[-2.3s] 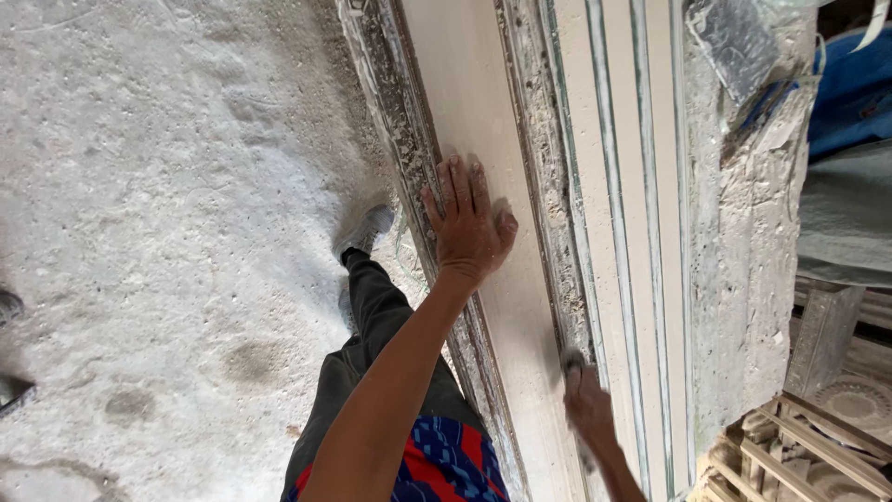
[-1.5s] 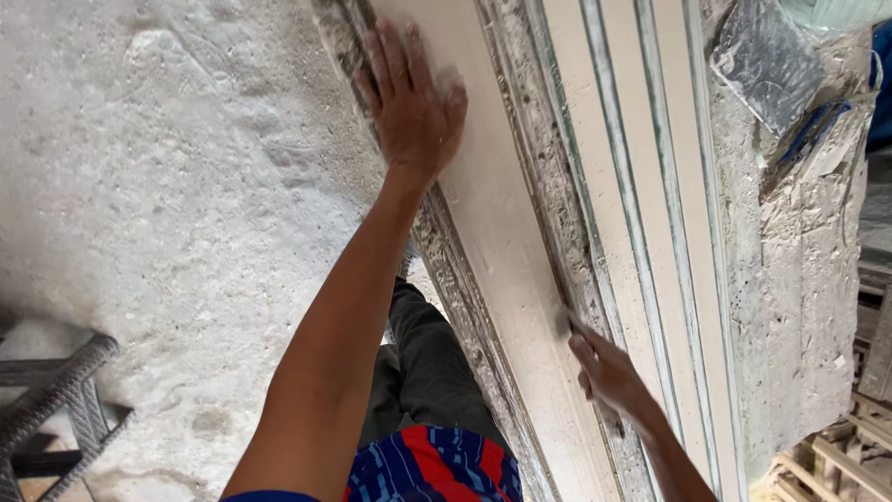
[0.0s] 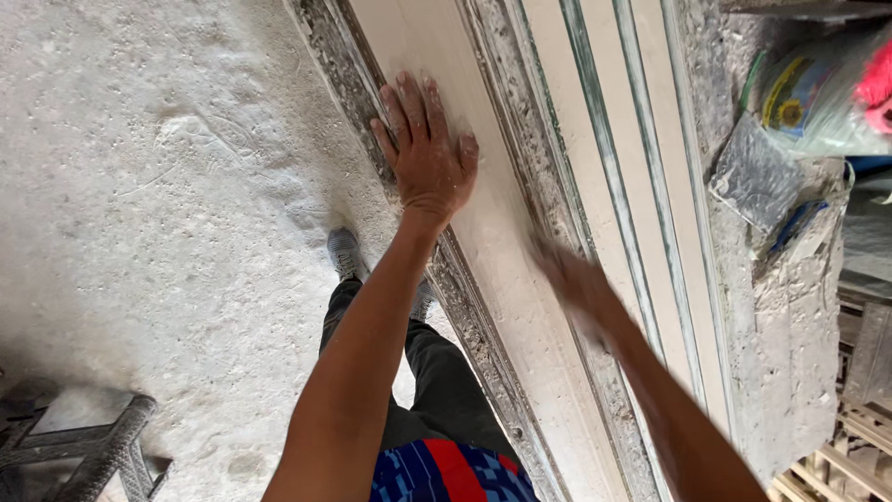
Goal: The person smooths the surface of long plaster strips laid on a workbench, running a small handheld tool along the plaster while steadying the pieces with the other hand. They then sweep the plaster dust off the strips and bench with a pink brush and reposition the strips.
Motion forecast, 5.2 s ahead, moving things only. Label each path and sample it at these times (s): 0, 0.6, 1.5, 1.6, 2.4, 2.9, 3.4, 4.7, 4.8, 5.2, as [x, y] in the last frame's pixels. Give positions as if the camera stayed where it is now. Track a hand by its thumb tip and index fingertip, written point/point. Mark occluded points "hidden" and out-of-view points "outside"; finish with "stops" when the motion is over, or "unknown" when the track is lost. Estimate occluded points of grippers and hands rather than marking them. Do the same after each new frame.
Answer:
small worn plaster-covered brush with dark bristles: [564, 286] [509, 121] [607, 384] [616, 399] [606, 372] [605, 345] [530, 86] [561, 221] [533, 126] [539, 154]
left hand: [464, 128]/[425, 80] [467, 124]/[428, 76] [468, 131]/[435, 78] [470, 131]/[436, 77] [472, 129]/[438, 76] [467, 129]/[432, 80] [472, 126]/[432, 74] [480, 139]/[444, 90] stops
right hand: [535, 251]/[534, 228] [477, 68]/[477, 75] [602, 350]/[586, 372] [607, 370]/[592, 383] [604, 334]/[586, 357] [586, 324]/[587, 338] [482, 57]/[475, 20] [551, 185]/[535, 198] [518, 88]/[514, 114] [530, 142]/[535, 147]

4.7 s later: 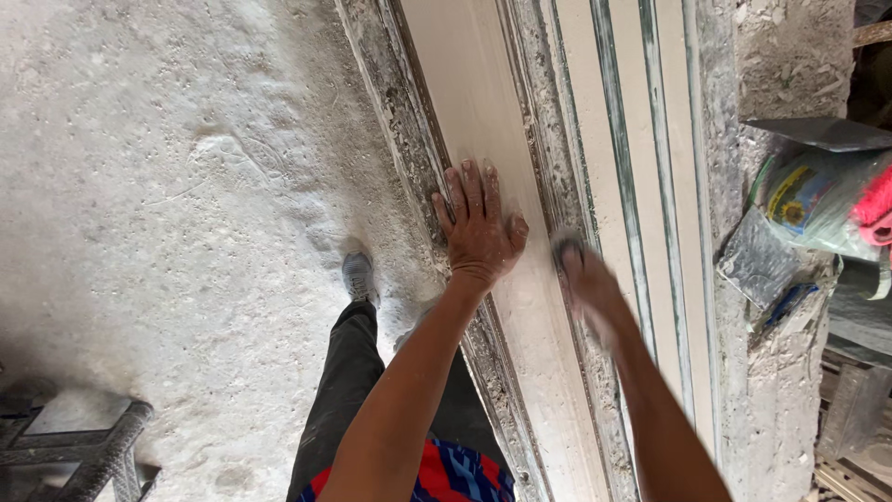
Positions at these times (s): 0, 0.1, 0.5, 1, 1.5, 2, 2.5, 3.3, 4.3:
small worn plaster-covered brush with dark bristles: [580, 286] [564, 203] [563, 223] [517, 124] [554, 263] [546, 216] [523, 46] outside [573, 221]
left hand: [515, 209]/[485, 163] [515, 208]/[486, 160] [516, 212]/[484, 164] [513, 218]/[482, 172] outside outside outside outside outside
right hand: [573, 253]/[556, 261] [554, 170]/[546, 188] [557, 213]/[560, 215] [508, 117]/[503, 98] [542, 262]/[550, 233] [533, 216]/[535, 179] [514, 13]/[527, 49] outside [557, 195]/[563, 192]

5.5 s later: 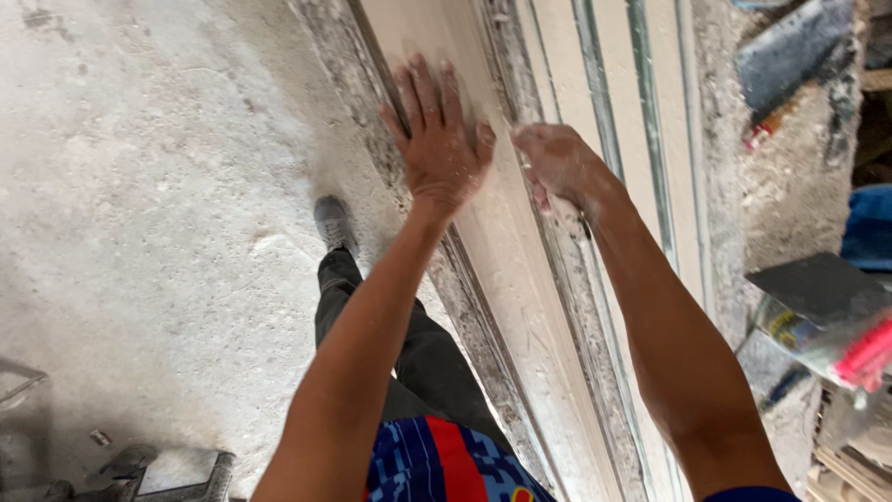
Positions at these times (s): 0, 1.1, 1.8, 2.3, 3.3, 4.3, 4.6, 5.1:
small worn plaster-covered brush with dark bristles: [553, 188] [592, 359] [562, 253] [572, 257] [621, 393] [570, 264] [527, 120] [529, 178]
left hand: [480, 113]/[440, 63] [448, 37]/outside [450, 35]/outside [451, 35]/outside [462, 47]/outside [462, 58]/outside [461, 52]/outside [461, 68]/[418, 24]
right hand: [519, 135]/[513, 146] [564, 328]/[562, 302] [527, 185]/[524, 181] [554, 241]/[553, 214] [603, 347]/[599, 363] [565, 234]/[563, 242] [524, 82]/[521, 102] [516, 174]/[523, 133]

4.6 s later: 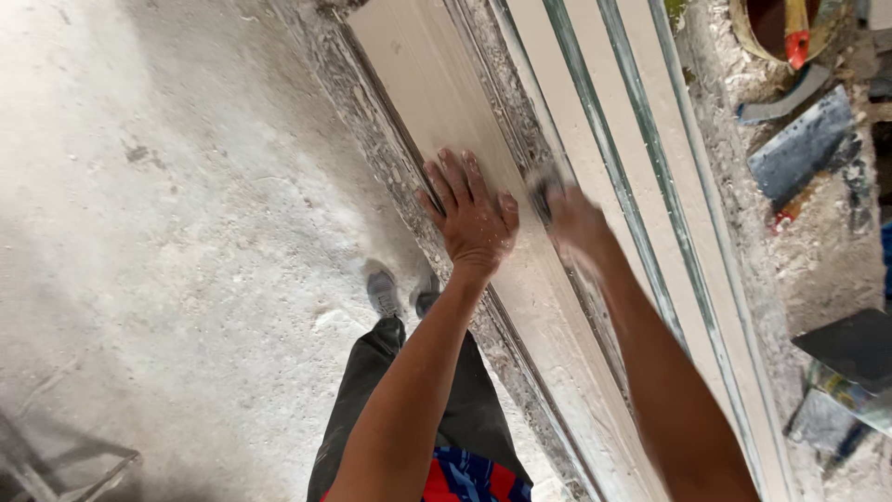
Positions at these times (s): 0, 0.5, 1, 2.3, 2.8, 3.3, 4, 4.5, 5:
small worn plaster-covered brush with dark bristles: [562, 223] [567, 270] [516, 160] [476, 104] [483, 129] [482, 120] [561, 238] [496, 76] [505, 84]
left hand: [502, 183]/[461, 141] [503, 195]/[463, 160] [496, 182]/[461, 137] [415, 11]/outside [415, 23]/[411, 31] [422, 25]/[414, 44] [427, 21]/[417, 29] [431, 16]/[423, 26] [440, 14]/[429, 24]
right hand: [556, 195]/[554, 206] [555, 267]/[558, 230] [507, 164]/[499, 129] [444, 58]/[453, 49] [457, 89]/[462, 84] [459, 81]/[465, 81] [540, 208]/[541, 207] [488, 52]/[496, 78] [489, 61]/[506, 72]

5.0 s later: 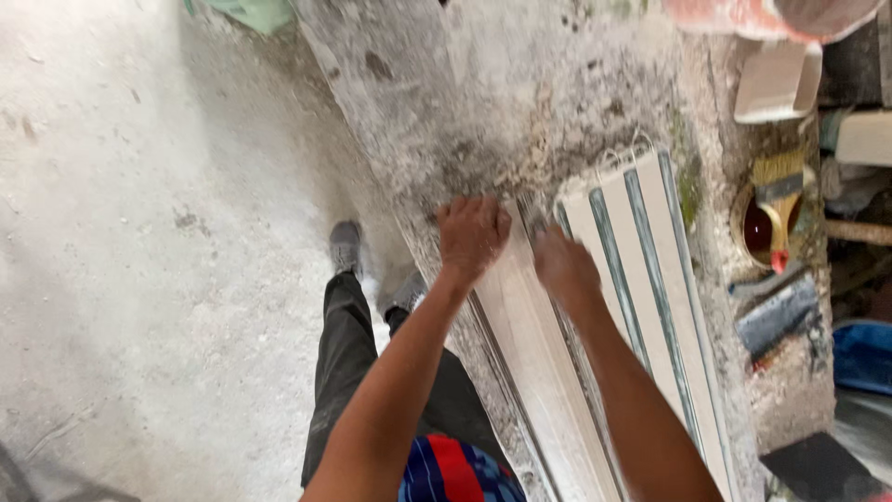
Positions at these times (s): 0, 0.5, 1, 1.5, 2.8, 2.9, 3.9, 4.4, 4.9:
small worn plaster-covered brush with dark bristles: [546, 245] [551, 234] [601, 385] [595, 277] [563, 283] [560, 313] [521, 302] [502, 273] [481, 299]
left hand: [506, 206]/[494, 207] [510, 201]/[501, 206] [513, 206]/[505, 207] [511, 208]/[501, 213] [502, 217]/[495, 220] [496, 225]/[489, 233] [489, 240]/[478, 245] [480, 246]/[468, 256] [449, 243]/[443, 229]
right hand: [536, 229]/[546, 233] [547, 217]/[557, 222] [591, 345]/[590, 348] [581, 258]/[577, 273] [545, 259]/[546, 248] [546, 286]/[550, 279] [506, 295]/[511, 278] [503, 272]/[499, 278] [480, 290]/[487, 273]

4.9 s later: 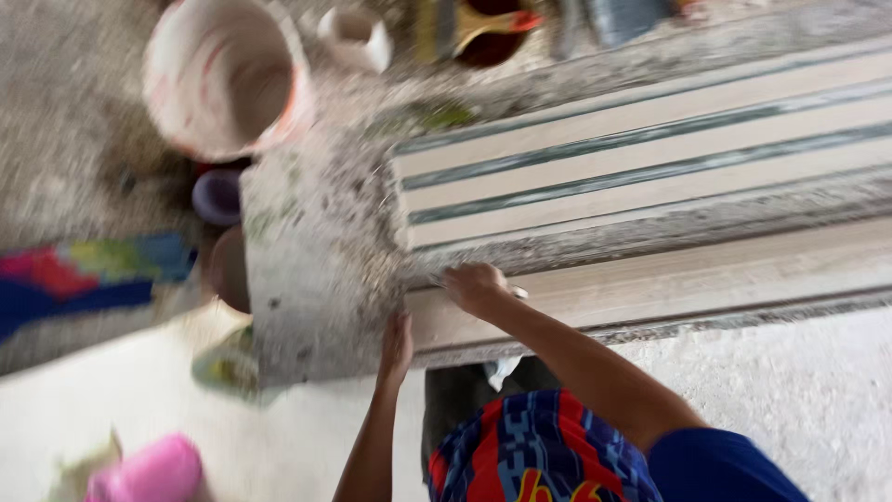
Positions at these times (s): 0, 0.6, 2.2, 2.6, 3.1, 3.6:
small worn plaster-covered brush with dark bristles: [471, 284] [554, 397] [507, 413] outside outside [630, 163]
left hand: [407, 306]/[406, 299] [432, 326]/[422, 317] [427, 321]/[418, 326] [382, 311]/[376, 323] [422, 309]/[422, 286] [503, 346]/[485, 301]
right hand: [459, 287]/[452, 272] [554, 386]/[554, 391] [499, 428]/[509, 417] [569, 499]/outside [629, 491]/[608, 498] [651, 168]/[638, 155]

